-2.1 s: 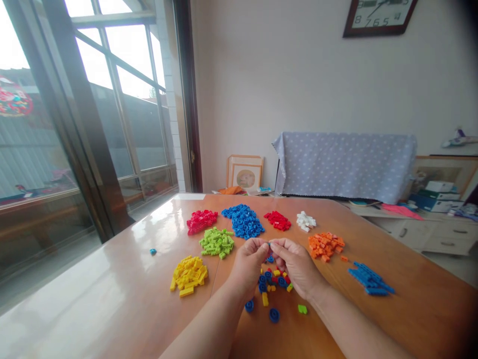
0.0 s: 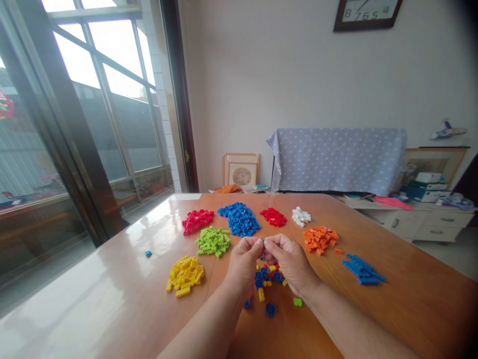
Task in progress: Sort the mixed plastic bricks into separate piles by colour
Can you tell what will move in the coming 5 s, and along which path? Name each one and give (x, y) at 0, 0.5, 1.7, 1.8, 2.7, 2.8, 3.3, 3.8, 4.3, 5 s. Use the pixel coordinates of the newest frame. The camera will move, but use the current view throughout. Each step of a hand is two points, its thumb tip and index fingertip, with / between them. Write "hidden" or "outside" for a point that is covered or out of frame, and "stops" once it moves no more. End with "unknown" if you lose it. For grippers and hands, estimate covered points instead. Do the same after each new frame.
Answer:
long teal brick: (263, 241) (263, 238) hidden hidden hidden (138, 291) (138, 288) stops
left hand: (262, 240)/(262, 246) (260, 238)/(265, 240) (242, 237)/(242, 231) (239, 235)/(237, 229) (135, 291)/(136, 283) (128, 291)/(132, 280) (133, 288)/(132, 279) (222, 274)/(229, 269) (243, 255)/(248, 251) (253, 271)/(259, 268)
right hand: (268, 241)/(267, 247) (271, 237)/(264, 240) (273, 252)/(267, 252) (274, 252)/(267, 253) (274, 255)/(269, 259) (274, 254)/(269, 259) (273, 253)/(267, 256) (273, 252)/(268, 253) (278, 252)/(274, 255) (279, 260)/(279, 266)

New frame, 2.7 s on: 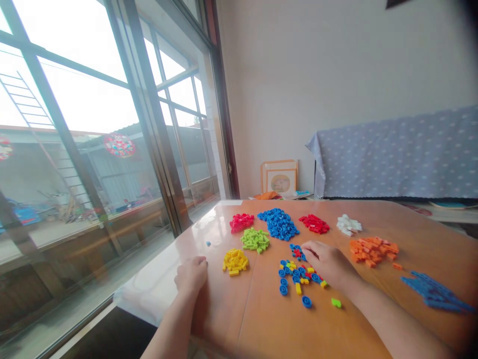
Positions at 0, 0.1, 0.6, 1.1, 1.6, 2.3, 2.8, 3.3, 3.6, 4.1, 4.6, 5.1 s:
small yellow brick: hidden hidden hidden hidden hidden hidden hidden hidden (257, 245) (237, 255) hidden hidden
left hand: (204, 263)/(204, 259) (201, 262)/(201, 257) (204, 260)/(202, 256) (262, 258)/(268, 255) (280, 250)/(285, 247) (289, 264)/(295, 264) (291, 260)/(293, 262) (286, 250)/(288, 250) (262, 245)/(262, 242) (240, 254)/(241, 253) (247, 251)/(250, 250) (296, 284)/(303, 285)
right hand: (308, 251)/(304, 255) (308, 251)/(304, 255) (307, 250)/(302, 253) (308, 250)/(304, 251) (314, 251)/(310, 255) (316, 260)/(316, 266) (310, 257)/(310, 263) (304, 254)/(297, 253) (307, 254)/(301, 255) (309, 253)/(306, 258) (310, 253)/(306, 257) (314, 257)/(314, 262)

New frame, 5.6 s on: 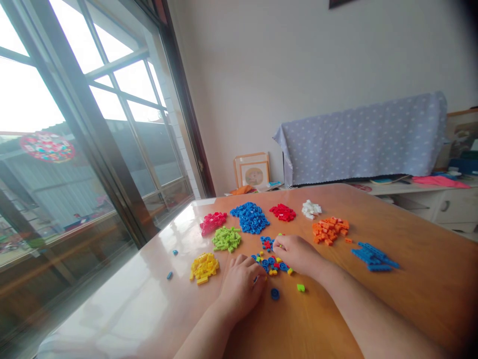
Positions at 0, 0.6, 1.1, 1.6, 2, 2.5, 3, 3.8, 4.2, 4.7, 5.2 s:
small yellow brick: hidden hidden hidden (230, 254) (211, 258) (217, 256) (222, 254) stops
small lime green brick: hidden hidden hidden hidden hidden hidden hidden (274, 241) (269, 240) (264, 244) (232, 252)
left hand: (263, 277)/(267, 281) (265, 286)/(262, 283) (258, 281)/(262, 276) (225, 260)/(227, 257) (212, 259)/(213, 254) (241, 255)/(244, 252) (277, 254)/(277, 257) (271, 248)/(271, 243) (267, 245)/(264, 236) (239, 229)/(242, 232) (199, 225)/(207, 223)
right hand: (278, 248)/(279, 255) (282, 267)/(275, 269) (280, 270)/(273, 270) (272, 263)/(272, 265) (277, 255)/(277, 259) (294, 245)/(290, 247) (294, 242)/(294, 246) (280, 243)/(274, 242) (272, 245)/(273, 246) (265, 244)/(267, 244) (237, 256)/(234, 254)

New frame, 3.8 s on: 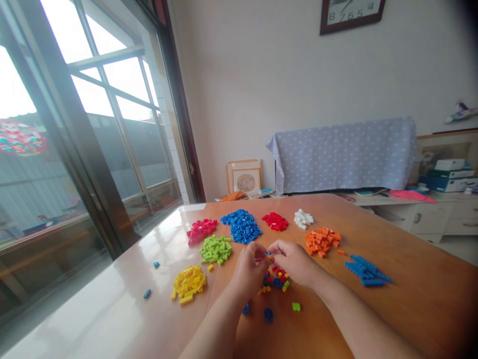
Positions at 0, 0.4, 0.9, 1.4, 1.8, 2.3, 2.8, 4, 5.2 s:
small lime green brick: (268, 254) (263, 253) (258, 257) (221, 266) hidden hidden hidden hidden hidden
left hand: (265, 262)/(265, 256) (260, 259)/(258, 248) (231, 239)/(234, 242) (186, 235)/(196, 233) (175, 240)/(188, 235) (230, 237)/(232, 236) (255, 261)/(261, 257) (252, 259)/(259, 254) (240, 243)/(239, 243)
right hand: (274, 256)/(268, 255) (267, 259)/(267, 260) (259, 257)/(260, 257) (228, 270)/(224, 268) (225, 261)/(222, 256) (286, 252)/(284, 251) (284, 257)/(279, 258) (280, 254)/(279, 258) (271, 254)/(268, 254)

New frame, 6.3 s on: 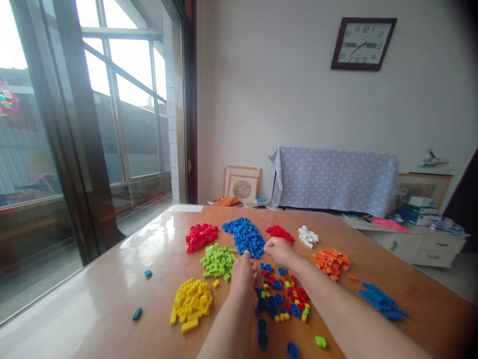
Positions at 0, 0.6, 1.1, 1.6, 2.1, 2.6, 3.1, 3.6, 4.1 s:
left hand: (247, 251)/(250, 257) (248, 253)/(250, 258) (266, 261)/(264, 259) (284, 287)/(289, 282) (278, 281)/(281, 282) (278, 268)/(280, 266) (277, 259)/(273, 260) stops
right hand: (266, 250)/(265, 251) (263, 241)/(260, 240) (291, 272)/(289, 273) (289, 278)/(288, 280) (285, 279)/(284, 281) (282, 263)/(279, 264) stops

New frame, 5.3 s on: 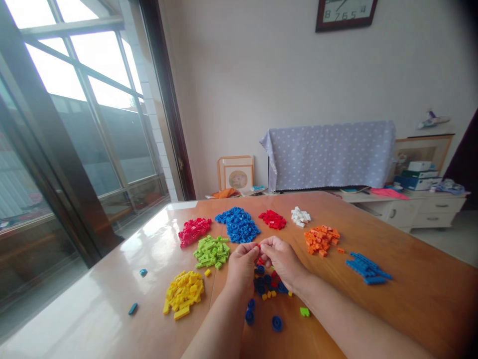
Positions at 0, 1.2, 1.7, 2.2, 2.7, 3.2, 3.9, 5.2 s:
small red brick: (258, 246) hidden (278, 224) hidden hidden hidden hidden hidden
tiny yellow brick: hidden hidden hidden hidden hidden (274, 266) (269, 252) hidden
left hand: (261, 247)/(258, 247) (246, 240)/(243, 236) (237, 240)/(237, 238) (237, 240)/(238, 238) (244, 240)/(243, 239) (252, 245)/(251, 243) (263, 255)/(262, 252) (211, 245)/(210, 239)
right hand: (262, 246)/(262, 248) (281, 231)/(283, 229) (277, 223)/(277, 219) (282, 220)/(284, 217) (287, 243)/(287, 244) (278, 266)/(274, 263) (274, 260)/(274, 260) (279, 240)/(278, 244)

